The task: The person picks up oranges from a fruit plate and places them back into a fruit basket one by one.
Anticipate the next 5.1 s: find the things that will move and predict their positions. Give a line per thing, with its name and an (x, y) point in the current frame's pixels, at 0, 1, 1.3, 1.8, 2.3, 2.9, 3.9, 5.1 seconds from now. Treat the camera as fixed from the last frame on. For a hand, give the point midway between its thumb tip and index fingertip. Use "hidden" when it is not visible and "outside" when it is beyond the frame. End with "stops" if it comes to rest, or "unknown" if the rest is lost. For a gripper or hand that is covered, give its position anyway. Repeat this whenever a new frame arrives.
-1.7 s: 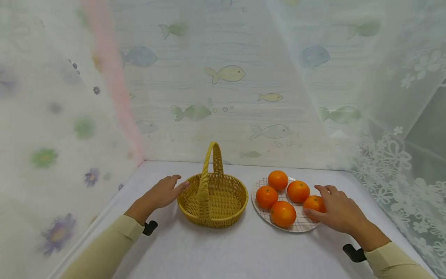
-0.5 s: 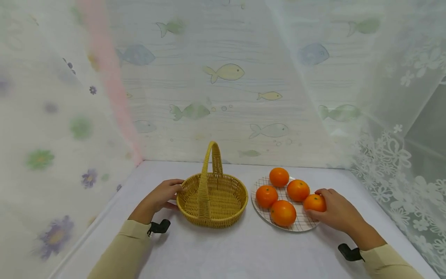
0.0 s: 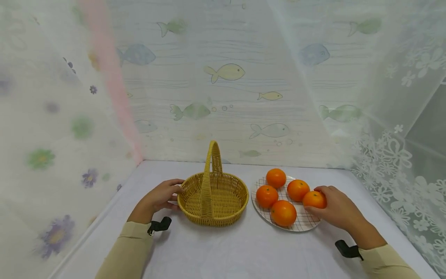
orange: (314, 201) (298, 188) (290, 184) (279, 180) (268, 178) (256, 179) (240, 188) (227, 203)
right hand: (308, 200) (290, 187) (282, 182) (271, 178) (261, 176) (250, 176) (236, 186) (222, 202)

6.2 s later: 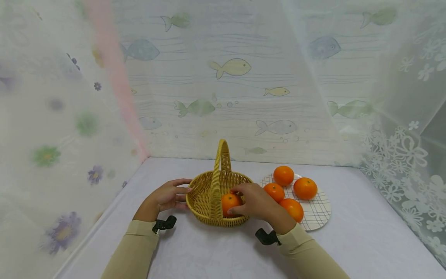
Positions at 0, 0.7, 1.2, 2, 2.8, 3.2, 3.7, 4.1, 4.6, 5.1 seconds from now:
orange: (274, 193) (274, 193) (274, 193) (274, 193) (274, 193) (272, 193) (271, 193) (271, 190) (267, 185) (264, 183)
right hand: (227, 201) (236, 192) (252, 180) (264, 179) (267, 186) (267, 189) (267, 189) (266, 186) (262, 183) (258, 181)

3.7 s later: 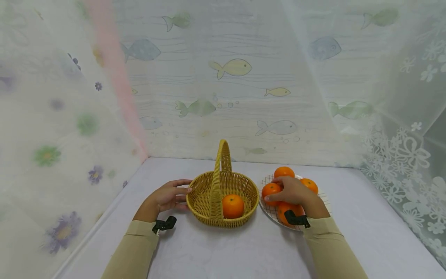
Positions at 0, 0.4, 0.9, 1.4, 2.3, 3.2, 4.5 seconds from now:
orange: (272, 194) (272, 191) (268, 186) (265, 184) (251, 191) (244, 195) (234, 204)
right hand: (267, 190) (267, 187) (263, 183) (258, 182) (245, 189) (239, 193) (230, 202)

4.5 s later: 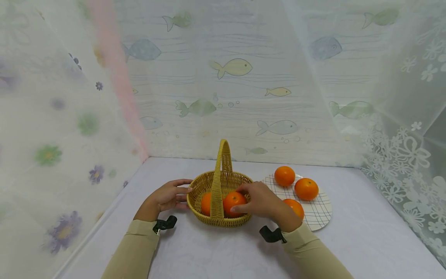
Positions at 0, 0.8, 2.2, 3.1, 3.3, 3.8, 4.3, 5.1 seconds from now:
right hand: (231, 202) (229, 203) (239, 195) (274, 186) (284, 182) (297, 179) (300, 178) (300, 184)

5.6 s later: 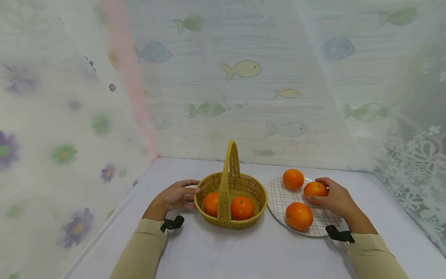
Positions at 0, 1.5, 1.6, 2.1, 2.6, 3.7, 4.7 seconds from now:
orange: (315, 192) (313, 184) (313, 184) (305, 180) (289, 173) (264, 183) (256, 192)
right hand: (309, 188) (306, 180) (306, 180) (297, 177) (281, 171) (258, 182) (249, 190)

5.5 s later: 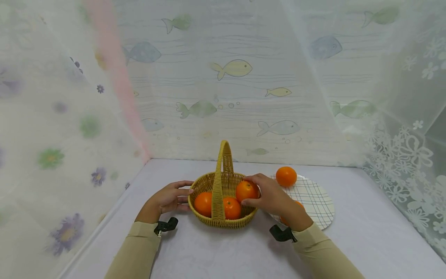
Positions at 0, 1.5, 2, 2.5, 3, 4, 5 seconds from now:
orange: (247, 192) (244, 200) stops
right hand: (241, 190) (238, 199) (237, 198) (239, 199) (252, 196) (279, 208) (280, 210)

